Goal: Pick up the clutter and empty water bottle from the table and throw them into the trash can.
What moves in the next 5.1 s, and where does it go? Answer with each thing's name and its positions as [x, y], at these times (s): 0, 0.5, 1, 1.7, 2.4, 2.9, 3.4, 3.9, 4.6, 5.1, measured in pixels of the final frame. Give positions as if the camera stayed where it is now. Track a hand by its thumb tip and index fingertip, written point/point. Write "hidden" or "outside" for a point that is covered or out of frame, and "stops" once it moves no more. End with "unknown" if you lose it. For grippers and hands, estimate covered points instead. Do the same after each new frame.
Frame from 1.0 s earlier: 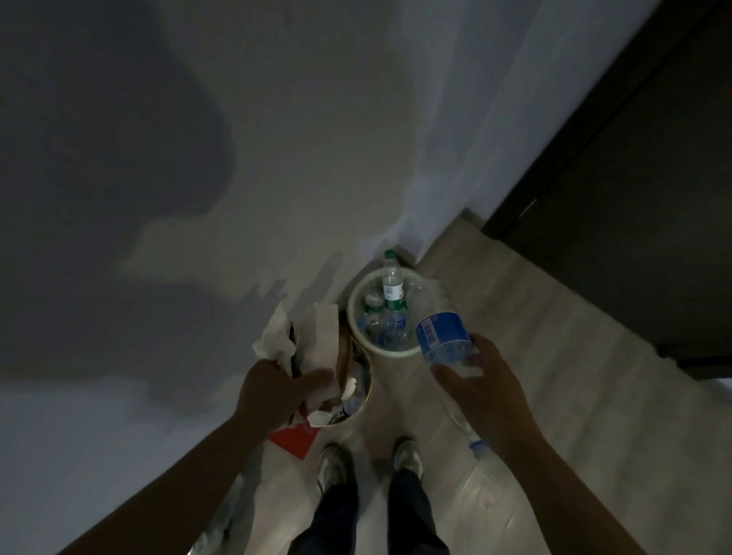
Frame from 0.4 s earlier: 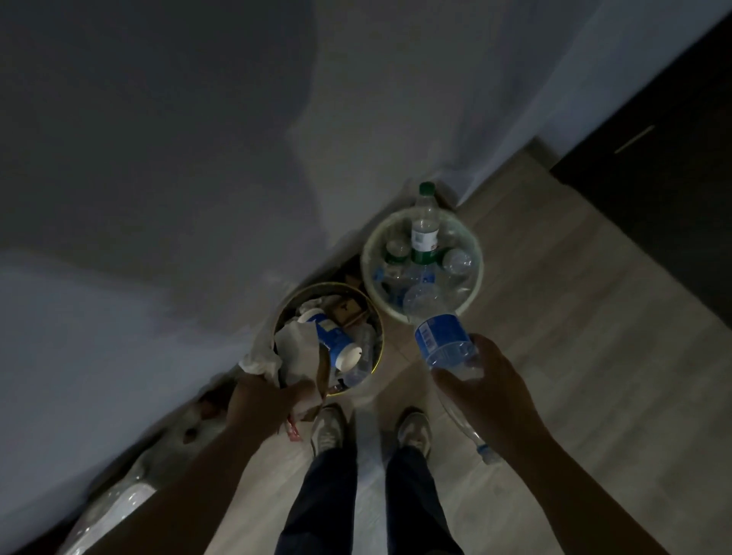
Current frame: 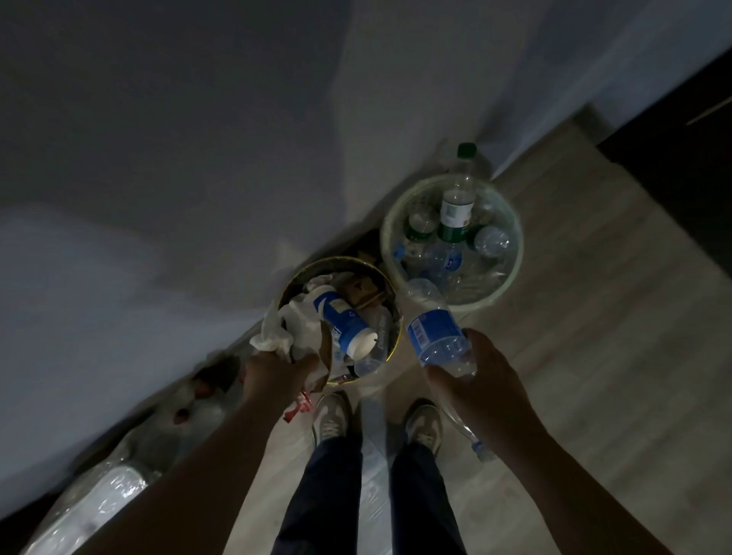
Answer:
clear water bottle with blue label: [438, 336] [425, 339] [416, 334] [413, 325] [410, 316] [460, 281] [444, 277] [442, 249] stops
bunch of white paper and wrappers: [304, 335] [330, 306] [317, 310] [320, 305] [314, 304] [305, 307] stops
crumpled white tissue: [271, 334] [303, 304] [291, 310] [301, 304] [303, 286] [270, 334] stops
left hand: [317, 360]/[296, 359] [341, 324]/[325, 326] [332, 326]/[311, 327] [331, 321]/[286, 295] [330, 318]/[314, 289] [372, 304]/[360, 281] [365, 308]/[354, 288] [309, 336]/[302, 323] [170, 490]/[164, 475] [235, 472]/[228, 460]
right hand: [425, 368]/[453, 330] [406, 363]/[436, 333] [397, 357]/[426, 328] [394, 349]/[416, 319] [391, 339]/[413, 311] [447, 306]/[471, 284] [440, 294]/[455, 261] [386, 313]/[396, 285] [216, 460]/[218, 431] [285, 426]/[291, 409]

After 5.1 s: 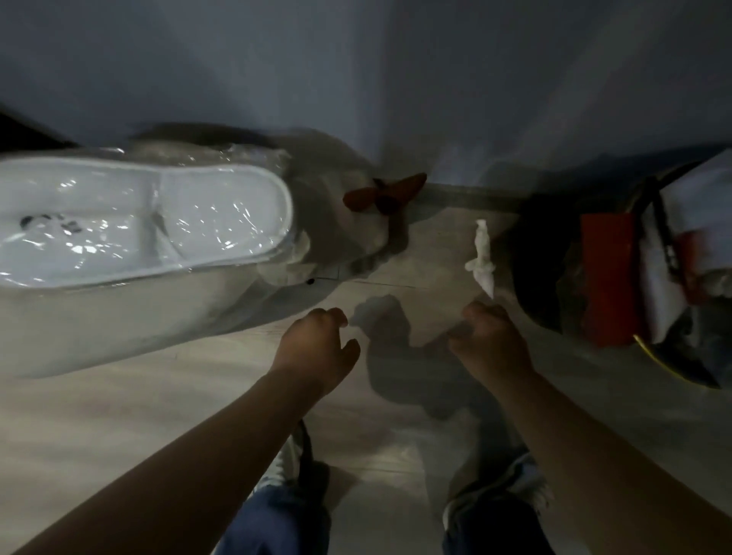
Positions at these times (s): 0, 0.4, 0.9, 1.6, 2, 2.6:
crumpled white tissue: [482, 261] [482, 261] [479, 289] outside outside outside
left hand: [357, 335]/[347, 310] [371, 331]/[363, 311] [375, 329]/[362, 304] outside/[680, 112] outside outside
right hand: [449, 337]/[464, 323] [459, 318]/[476, 290] [454, 334]/[476, 285] outside outside outside

